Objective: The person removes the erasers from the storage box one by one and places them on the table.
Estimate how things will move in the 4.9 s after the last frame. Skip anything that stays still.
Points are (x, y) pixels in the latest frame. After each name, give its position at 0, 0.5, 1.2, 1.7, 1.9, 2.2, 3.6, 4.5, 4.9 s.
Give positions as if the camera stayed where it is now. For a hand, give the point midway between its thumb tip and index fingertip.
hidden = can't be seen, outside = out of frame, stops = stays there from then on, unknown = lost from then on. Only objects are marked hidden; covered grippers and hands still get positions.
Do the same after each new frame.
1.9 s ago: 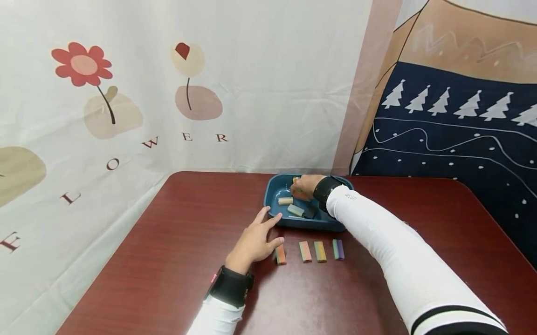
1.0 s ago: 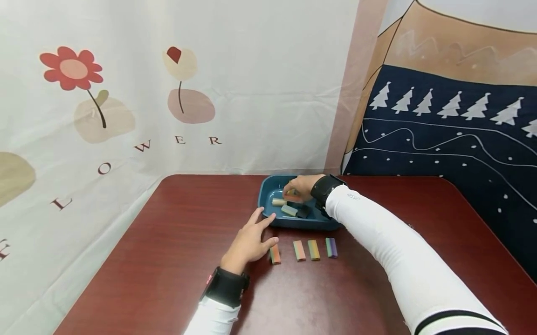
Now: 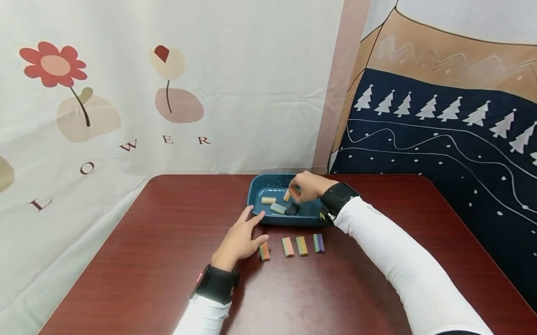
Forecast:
orange and green eraser: (295, 193) (307, 198) (321, 217) (330, 224) (333, 230) (331, 235) stops
right hand: (294, 195) (306, 199) (321, 218) (329, 227) (331, 233) (328, 237) (329, 228) (313, 190) (299, 181)

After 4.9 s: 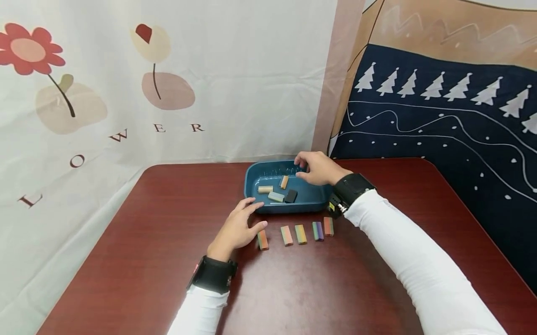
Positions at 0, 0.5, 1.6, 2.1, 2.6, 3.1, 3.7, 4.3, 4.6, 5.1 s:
tan and blue eraser: (284, 182) (284, 182) hidden hidden (282, 176) (289, 174) (308, 183) (330, 207) (338, 215) (336, 225)
right hand: (296, 170) (286, 172) (280, 186) (280, 187) (283, 179) (288, 175) (309, 183) (332, 207) (339, 216) (336, 227)

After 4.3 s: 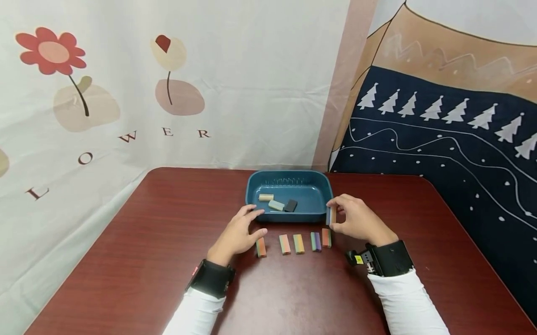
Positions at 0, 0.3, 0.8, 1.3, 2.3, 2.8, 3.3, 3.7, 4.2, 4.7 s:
tan and blue eraser: (331, 216) (338, 224) (336, 235) stops
right hand: (332, 217) (338, 226) (335, 237) (335, 237) (315, 201) (279, 190) (270, 193) (265, 196) (262, 199) (263, 194)

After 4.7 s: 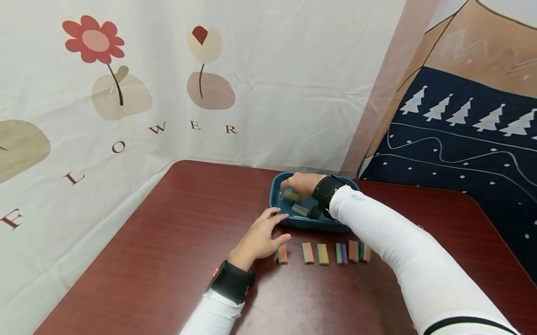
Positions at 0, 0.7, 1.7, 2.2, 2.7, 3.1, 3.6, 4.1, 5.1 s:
beige eraser: (291, 196) (305, 190) (363, 219) (382, 235) (381, 248) (381, 249) stops
right hand: (288, 197) (304, 192) (364, 219) (384, 237) (381, 251) (380, 254) (381, 235) (358, 207) (317, 203)

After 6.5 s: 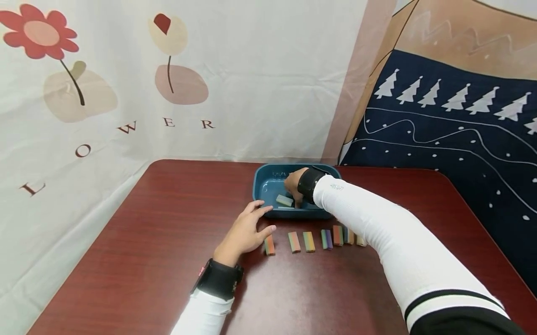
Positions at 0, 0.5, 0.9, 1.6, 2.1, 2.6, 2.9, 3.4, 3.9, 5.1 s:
black eraser: (298, 204) (298, 204) (296, 194) (299, 189) (304, 208) (306, 232) (306, 244) (299, 262) stops
right hand: (299, 206) (299, 204) (300, 197) (300, 193) (304, 212) (307, 236) (307, 248) (298, 266) (298, 270) (297, 253)

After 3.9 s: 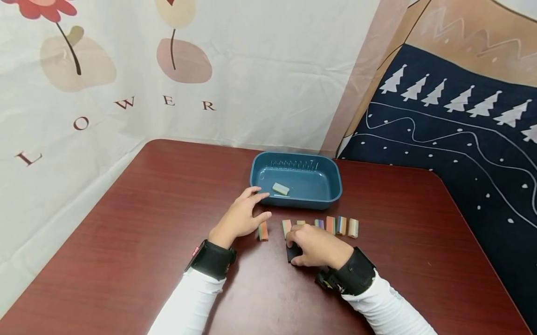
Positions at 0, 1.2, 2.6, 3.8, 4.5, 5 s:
right hand: (292, 258) (293, 241) (296, 169) (279, 193) (281, 190) (286, 184)

